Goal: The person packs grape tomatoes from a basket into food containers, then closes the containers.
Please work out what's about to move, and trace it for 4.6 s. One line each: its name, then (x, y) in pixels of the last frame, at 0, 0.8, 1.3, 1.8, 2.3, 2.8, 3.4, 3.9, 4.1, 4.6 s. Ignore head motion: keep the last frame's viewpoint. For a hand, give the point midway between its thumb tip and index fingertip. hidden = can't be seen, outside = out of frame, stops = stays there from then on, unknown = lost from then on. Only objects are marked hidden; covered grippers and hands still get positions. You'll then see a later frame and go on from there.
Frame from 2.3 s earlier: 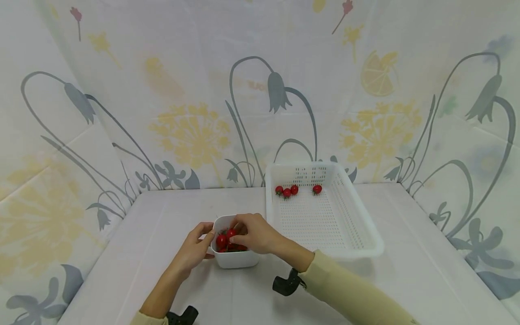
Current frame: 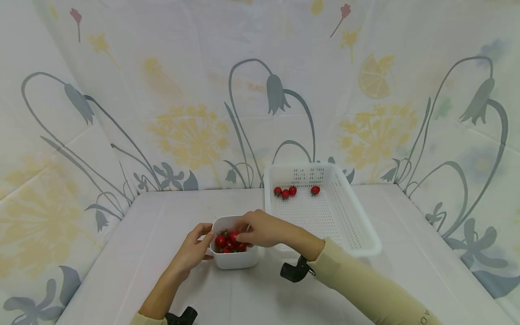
red grape tomato: (315, 190) (315, 190) (315, 190) (315, 190) (315, 190) (314, 192) (307, 193) (301, 189) (299, 187) (297, 183)
right hand: (238, 237) (283, 207) (306, 190) (319, 182) (318, 184) (313, 190) (308, 192) (301, 187) (300, 185) (299, 182)

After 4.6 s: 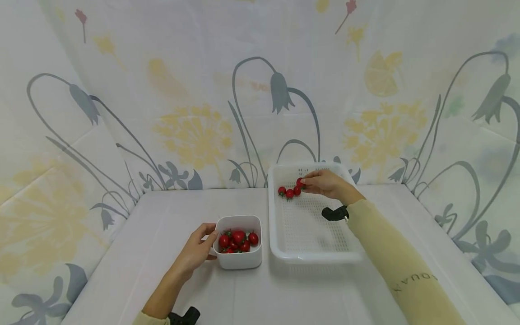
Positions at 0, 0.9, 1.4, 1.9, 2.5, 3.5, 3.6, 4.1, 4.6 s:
red grape tomato: (301, 183) (295, 185) (289, 193) (271, 206) (248, 226) (235, 247) (236, 248) stops
right hand: (303, 181) (299, 183) (292, 191) (273, 206) (250, 225) (238, 249) (238, 248) (243, 240) (264, 224)

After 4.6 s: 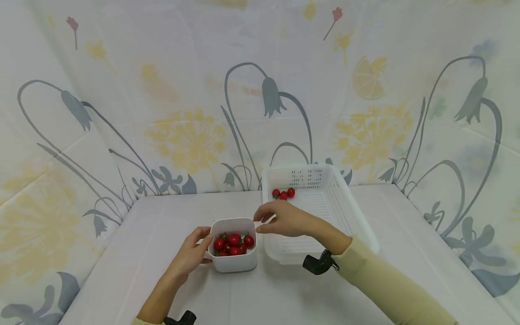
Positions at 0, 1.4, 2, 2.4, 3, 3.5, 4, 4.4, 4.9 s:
right hand: (258, 226) (304, 186) (302, 185) (296, 189) (292, 194) (296, 195) stops

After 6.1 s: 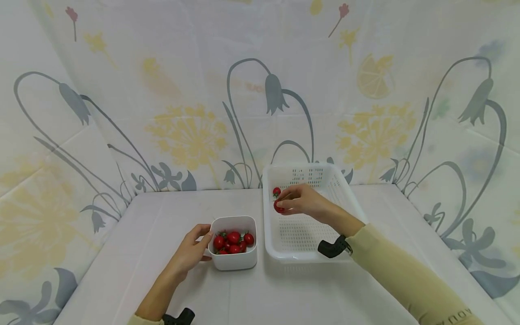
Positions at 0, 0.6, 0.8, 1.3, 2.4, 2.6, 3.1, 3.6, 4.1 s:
red grape tomato: (279, 206) (267, 215) (263, 218) (246, 225) (225, 244) stops
right hand: (280, 204) (267, 213) (263, 215) (246, 223) (226, 244) (226, 244) (239, 235) (262, 223) (289, 206)

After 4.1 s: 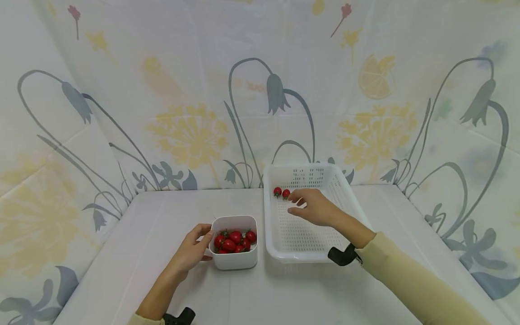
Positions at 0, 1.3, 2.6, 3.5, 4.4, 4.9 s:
red grape tomato: (286, 193) (286, 193) (286, 199) (286, 192) (286, 197) (274, 206)
right hand: (290, 206) (296, 189) (284, 199) (288, 191) (286, 196) (276, 206)

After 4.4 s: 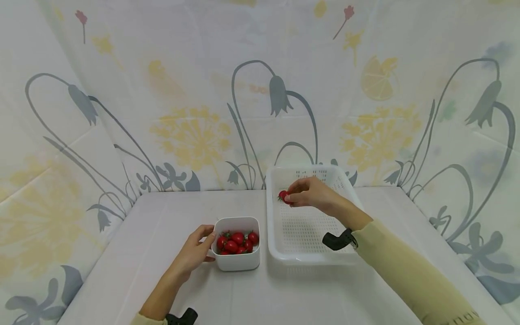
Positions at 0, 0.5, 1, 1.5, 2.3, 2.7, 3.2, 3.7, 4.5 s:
red grape tomato: (288, 199) (277, 207) (258, 221) (240, 227) (227, 235) (230, 233) stops
right hand: (289, 197) (279, 208) (261, 222) (242, 226) (229, 234) (234, 231) (255, 222) (280, 207) (303, 186)

